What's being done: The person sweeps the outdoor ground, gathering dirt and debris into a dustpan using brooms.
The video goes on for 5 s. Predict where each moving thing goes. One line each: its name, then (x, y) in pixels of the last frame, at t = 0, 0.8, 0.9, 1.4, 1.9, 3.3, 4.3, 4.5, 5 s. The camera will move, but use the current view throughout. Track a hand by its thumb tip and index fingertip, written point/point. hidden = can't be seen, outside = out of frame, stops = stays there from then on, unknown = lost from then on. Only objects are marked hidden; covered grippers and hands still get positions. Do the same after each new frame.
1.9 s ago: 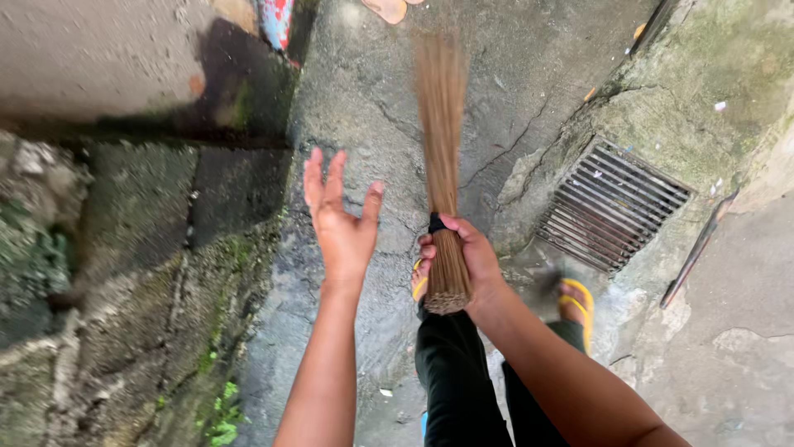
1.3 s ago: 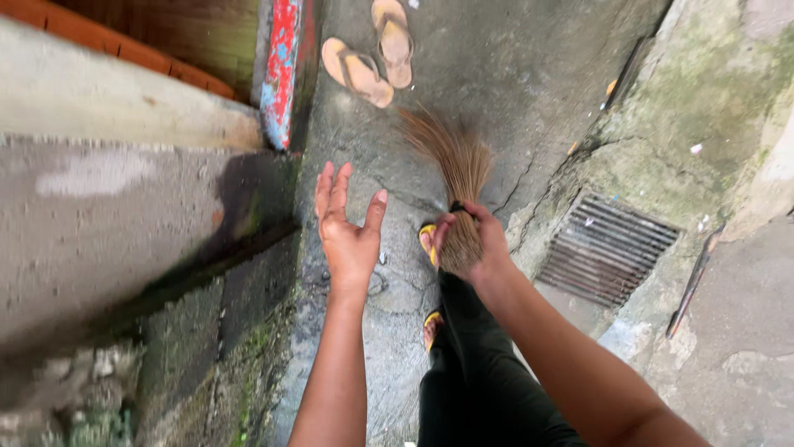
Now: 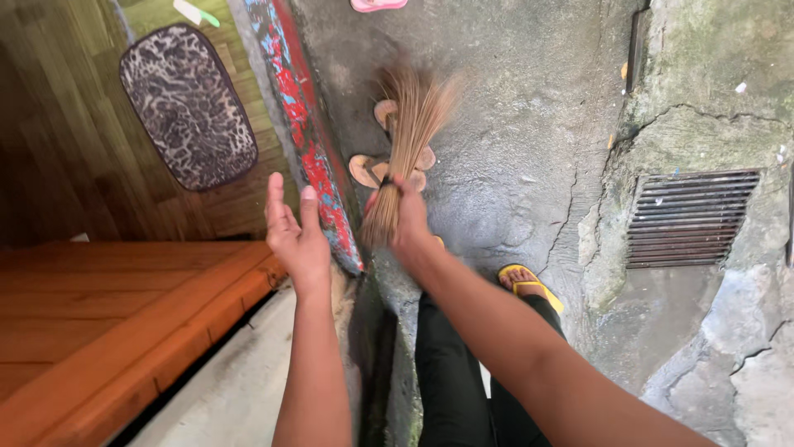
brown stick broom: (404, 151) (425, 82) (453, 111) (495, 104) (583, 102) (636, 162) (604, 167) (615, 158) (619, 113)
left hand: (309, 193)/(278, 175) (294, 126)/(264, 110) (301, 115)/(270, 99) (343, 32)/(310, 9) outside outside outside outside (733, 163)/(720, 131)
right hand: (394, 176)/(378, 193) (425, 95)/(407, 105) (432, 125)/(415, 132) (470, 111)/(454, 118) (573, 102)/(560, 101) (624, 148)/(617, 136) (588, 151)/(581, 133) (588, 169)/(584, 160) (587, 116)/(567, 107)

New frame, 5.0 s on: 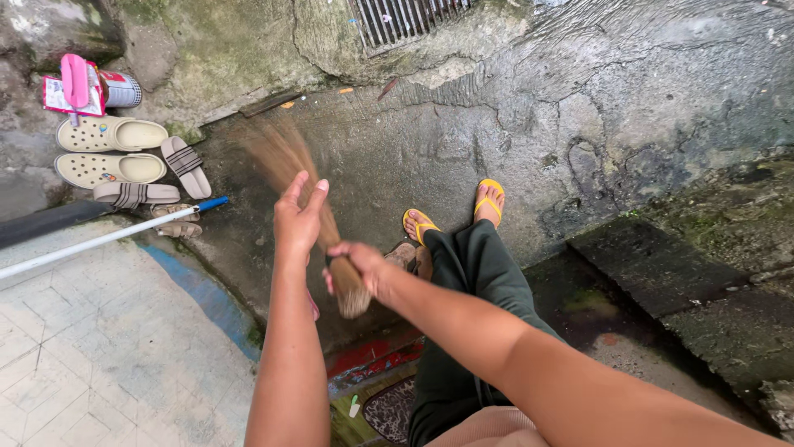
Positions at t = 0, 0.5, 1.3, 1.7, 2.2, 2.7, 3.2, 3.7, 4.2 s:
brown stick broom: (320, 217) (319, 240) (468, 161) (457, 155) (525, 145) (607, 143) (690, 128) (715, 121) (710, 78)
left hand: (324, 183)/(306, 175) (298, 197)/(278, 182) (331, 168)/(310, 151) (423, 137)/(401, 118) (515, 89)/(490, 67) (593, 71)/(568, 49) (663, 55)/(633, 32) (734, 45)/(702, 23) outside
right hand: (331, 249)/(330, 263) (315, 269)/(311, 283) (446, 185)/(433, 196) (473, 179)/(459, 197) (557, 172)/(546, 179) (643, 181)/(620, 182) (721, 178)/(682, 185) (738, 166)/(707, 165) (742, 119)/(707, 127)

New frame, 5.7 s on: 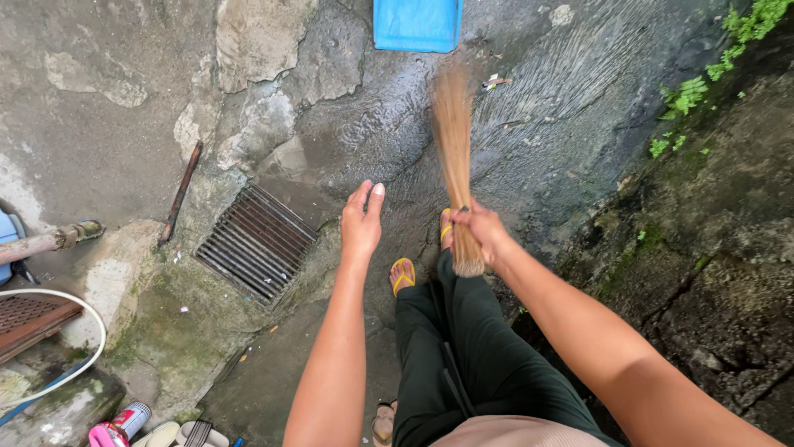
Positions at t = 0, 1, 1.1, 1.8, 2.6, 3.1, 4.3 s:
brown stick broom: (458, 171) (527, 175) (525, 177) (579, 171) (524, 127) (611, 43) (544, 42)
left hand: (380, 188)/(368, 182) (446, 129)/(427, 126) (454, 126)/(435, 123) (477, 137)/(461, 136) (432, 110)/(416, 101) outside outside
right hand: (454, 213)/(456, 196) (558, 217)/(554, 193) (558, 220)/(556, 198) (537, 206)/(542, 201) (487, 184)/(499, 175) (593, 108)/(615, 94) (540, 93)/(561, 82)

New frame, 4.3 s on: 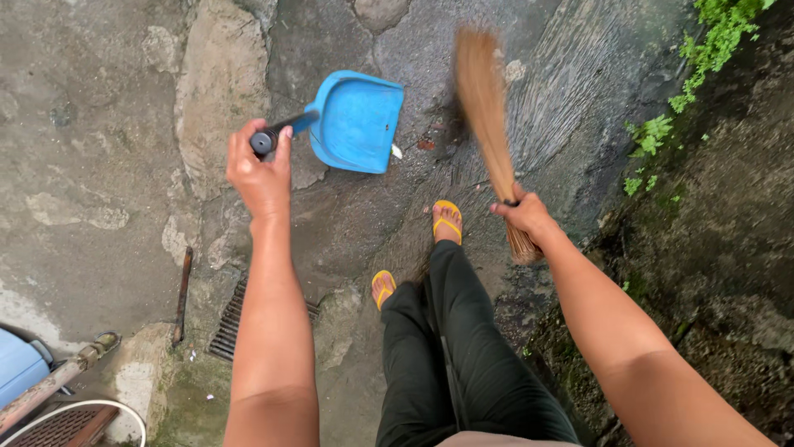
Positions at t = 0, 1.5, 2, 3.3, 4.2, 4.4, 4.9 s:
brown stick broom: (494, 147) (453, 281) (440, 276) (430, 236) (400, 258) (401, 246) (402, 150)
blue long-handled dustpan: (356, 122) (348, 187) (347, 203) (296, 246) (274, 222) (272, 224) (245, 185)
left hand: (286, 129)/(261, 125) (338, 240)/(329, 233) (331, 246)/(320, 240) (239, 348)/(228, 350) (159, 376)/(159, 379) (143, 376)/(145, 377) (130, 334)/(129, 335)
right hand: (497, 201)/(518, 178) (490, 344)/(489, 300) (474, 324)/(473, 285) (459, 293)/(461, 263) (426, 319)/(428, 273) (428, 316)/(434, 265) (424, 241)/(435, 183)

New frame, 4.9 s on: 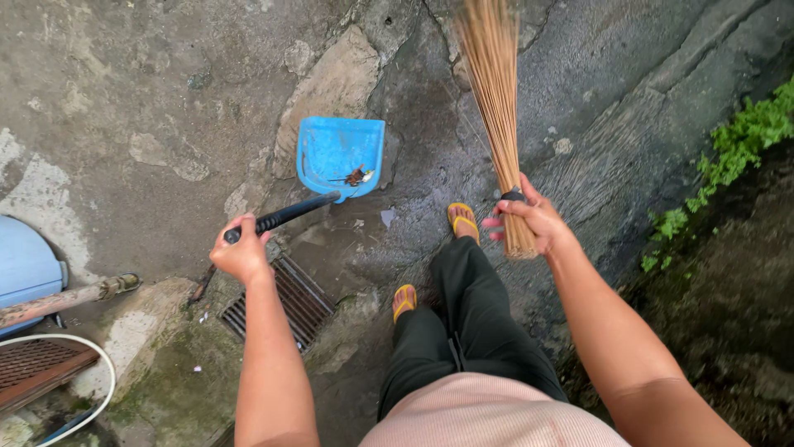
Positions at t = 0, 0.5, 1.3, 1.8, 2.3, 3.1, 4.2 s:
brown stick broom: (502, 137) (449, 163) (454, 113) (460, 98) (451, 140) (545, 36) outside
blue long-handled dustpan: (340, 158) (331, 66) (333, 30) (336, 20) outside outside outside
left hand: (248, 214)/(245, 216) (262, 173)/(263, 176) (262, 142)/(266, 142) (265, 130)/(267, 132) (278, 103)/(278, 106) (300, 15)/(303, 38) outside
right hand: (501, 207)/(515, 173) (471, 190)/(470, 184) (474, 150)/(473, 143) (488, 128)/(488, 117) (488, 166)/(483, 157) (560, 81)/(555, 73) outside/(750, 3)

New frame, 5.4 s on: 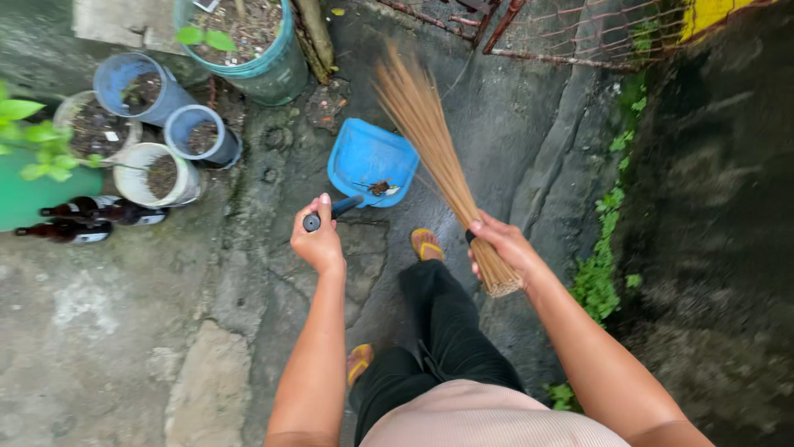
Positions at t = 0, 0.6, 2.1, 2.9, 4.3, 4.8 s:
brown stick broom: (447, 174) (483, 113) (490, 112) (487, 119) outside outside
blue long-handled dustpan: (372, 164) (392, 105) (381, 120) (367, 140) (348, 109) (348, 112)
left hand: (324, 196)/(322, 204) (360, 135)/(354, 141) (385, 137)/(365, 139) (361, 152)/(342, 163) (344, 118)/(331, 128) (348, 120)/(335, 128)
right hand: (479, 227)/(476, 212) (515, 159)/(518, 143) (506, 157)/(512, 132) (499, 165)/(508, 150) outside outside

